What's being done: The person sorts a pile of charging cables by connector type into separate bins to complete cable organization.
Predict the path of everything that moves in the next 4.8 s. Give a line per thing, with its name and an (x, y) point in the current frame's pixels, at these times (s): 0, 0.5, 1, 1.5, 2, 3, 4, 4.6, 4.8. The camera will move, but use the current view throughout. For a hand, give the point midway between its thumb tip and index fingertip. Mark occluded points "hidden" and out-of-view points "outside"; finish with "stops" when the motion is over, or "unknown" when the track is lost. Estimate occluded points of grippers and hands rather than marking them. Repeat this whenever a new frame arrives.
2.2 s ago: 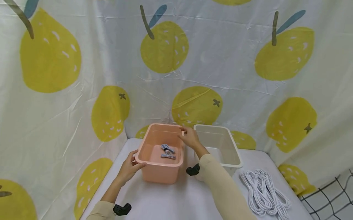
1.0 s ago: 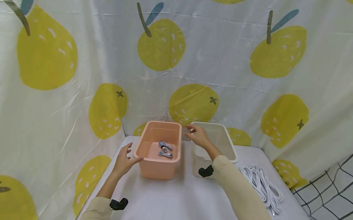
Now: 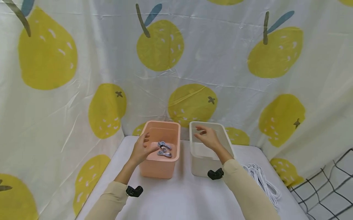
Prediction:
left hand: (157, 139) (164, 140) (175, 140) (184, 141) (196, 146) (204, 151) stops
right hand: (199, 131) (206, 131) (215, 133) (224, 136) (234, 140) (257, 164) (254, 186) stops

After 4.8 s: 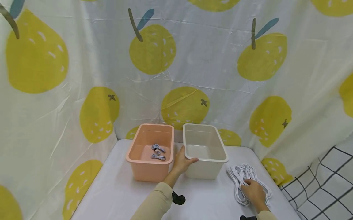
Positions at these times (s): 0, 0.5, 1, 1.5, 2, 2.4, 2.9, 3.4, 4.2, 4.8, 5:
coiled white charging cable: (244, 177) (244, 176) (246, 171) (246, 163) (246, 154) (240, 145) (226, 138) (217, 134) (200, 153) stops
right hand: (248, 185) (251, 182) (254, 177) (254, 169) (256, 160) (250, 151) (235, 143) (224, 138) (222, 139) (222, 140) (225, 142)

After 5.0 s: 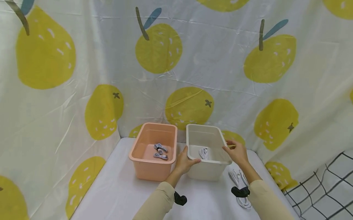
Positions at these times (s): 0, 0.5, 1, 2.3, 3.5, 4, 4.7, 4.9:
coiled white charging cable: (238, 184) (238, 184) (238, 184) (238, 184) (239, 183) (242, 179) (247, 169) (248, 165)
right hand: (229, 144) (239, 151) (247, 163) (247, 184) (246, 190) (249, 185) (255, 174) (256, 171)

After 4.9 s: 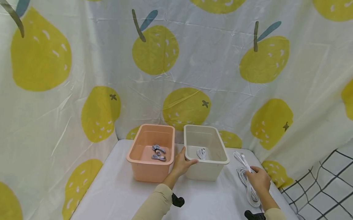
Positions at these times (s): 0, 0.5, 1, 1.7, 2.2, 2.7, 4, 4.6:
coiled white charging cable: (245, 164) (240, 152) (230, 146) (212, 139) (193, 152) stops
right hand: (253, 170) (248, 158) (239, 153) (220, 145) (209, 141) (209, 143) (227, 143) (237, 146)

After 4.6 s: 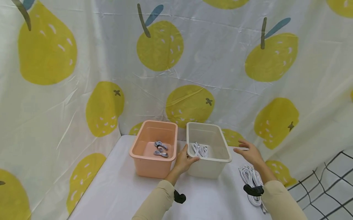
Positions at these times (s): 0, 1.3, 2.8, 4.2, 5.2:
coiled white charging cable: hidden (258, 188) (257, 186) (260, 166) (237, 143)
right hand: (241, 145) (267, 184) (265, 192) (265, 169) (242, 144)

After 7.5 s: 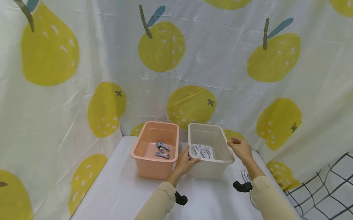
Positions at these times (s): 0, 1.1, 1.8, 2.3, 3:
right hand: (234, 140) (254, 154) (260, 173) (259, 194) (264, 192)

